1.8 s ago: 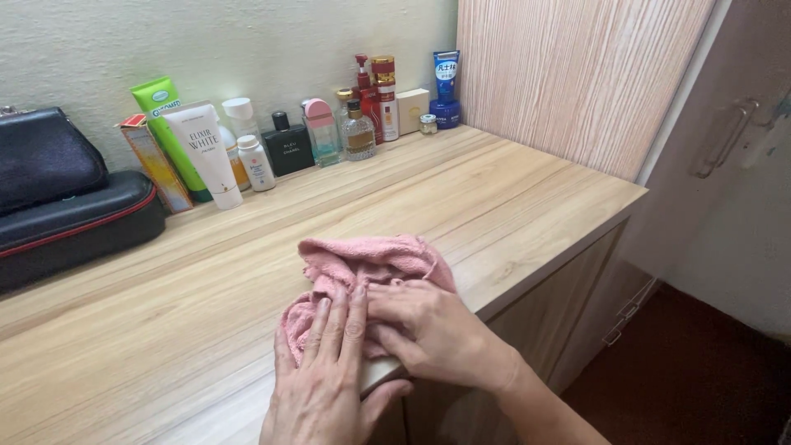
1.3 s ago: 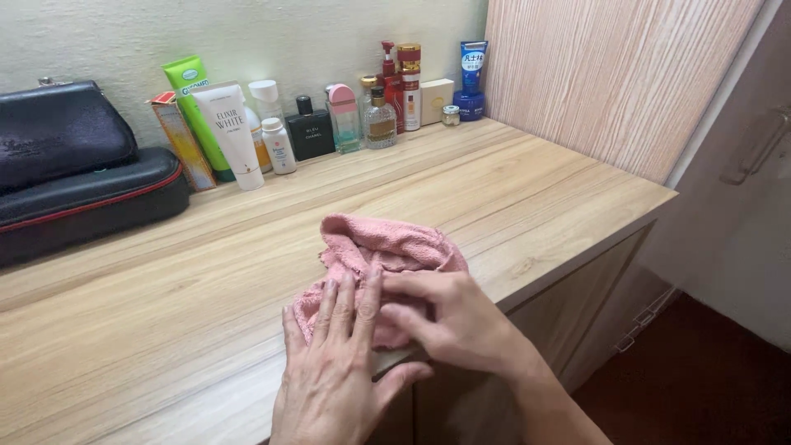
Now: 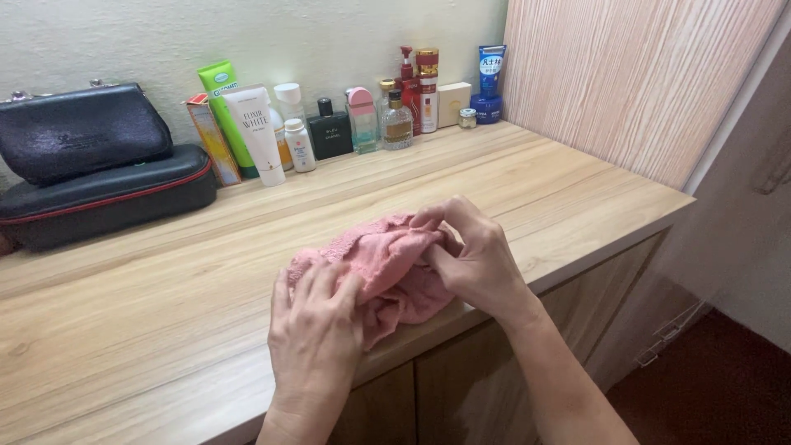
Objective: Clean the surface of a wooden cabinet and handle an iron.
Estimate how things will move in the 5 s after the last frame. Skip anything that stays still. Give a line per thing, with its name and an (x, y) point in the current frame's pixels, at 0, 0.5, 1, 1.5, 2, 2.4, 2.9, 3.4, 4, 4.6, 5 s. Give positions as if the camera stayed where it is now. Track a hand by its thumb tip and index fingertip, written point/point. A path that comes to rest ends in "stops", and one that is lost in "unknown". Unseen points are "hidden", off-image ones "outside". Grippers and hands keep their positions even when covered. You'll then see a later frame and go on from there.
pink cleaning cloth: (381, 272) (373, 291) outside outside outside outside outside outside outside outside outside
left hand: (357, 300)/(348, 264) (325, 330)/(322, 307) outside outside outside outside outside outside outside outside outside
right hand: (429, 241)/(421, 219) (411, 285)/(404, 250) outside/(346, 404) outside outside outside outside outside outside outside outside

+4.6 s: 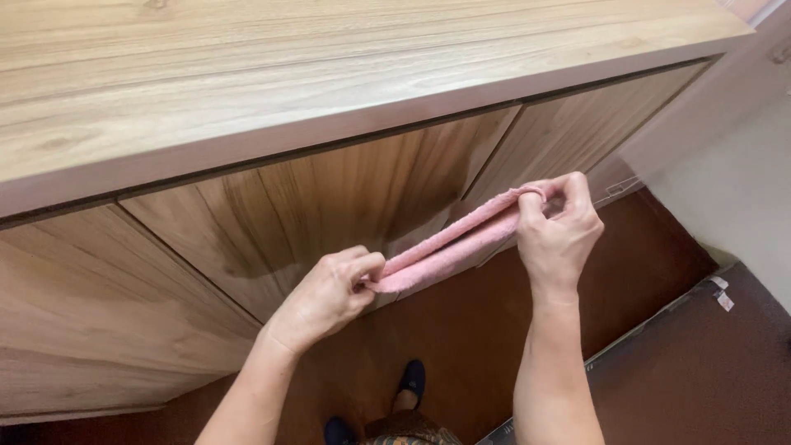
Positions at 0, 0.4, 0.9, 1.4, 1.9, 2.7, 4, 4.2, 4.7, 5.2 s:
pink cleaning cloth: (455, 244) (467, 253) (510, 221) (629, 240) (758, 245) (704, 271) (747, 306) (733, 288) (656, 234) (605, 185)
left hand: (370, 285)/(369, 276) (373, 278)/(368, 267) (414, 191)/(421, 172) (526, 188)/(545, 180) (617, 190)/(619, 188) (641, 237)/(663, 235) (745, 243)/(765, 223) (676, 242)/(701, 270) (644, 196)/(652, 206) (625, 148)/(607, 123)
right hand: (534, 188)/(540, 194) (576, 214)/(558, 191) (645, 228)/(647, 211) (783, 225)/outside outside (790, 307)/outside (759, 324)/(770, 292) outside (716, 213)/(735, 188) (586, 211)/(588, 170)

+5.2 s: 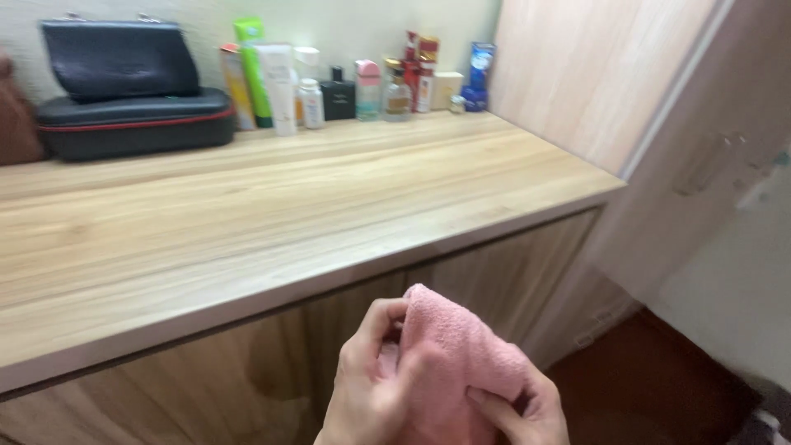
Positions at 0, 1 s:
pink cleaning cloth: (455, 365) (275, 212)
left hand: (430, 340)/(426, 311) (272, 268)/(262, 235)
right hand: (460, 387)/(461, 340) (295, 252)/(293, 223)

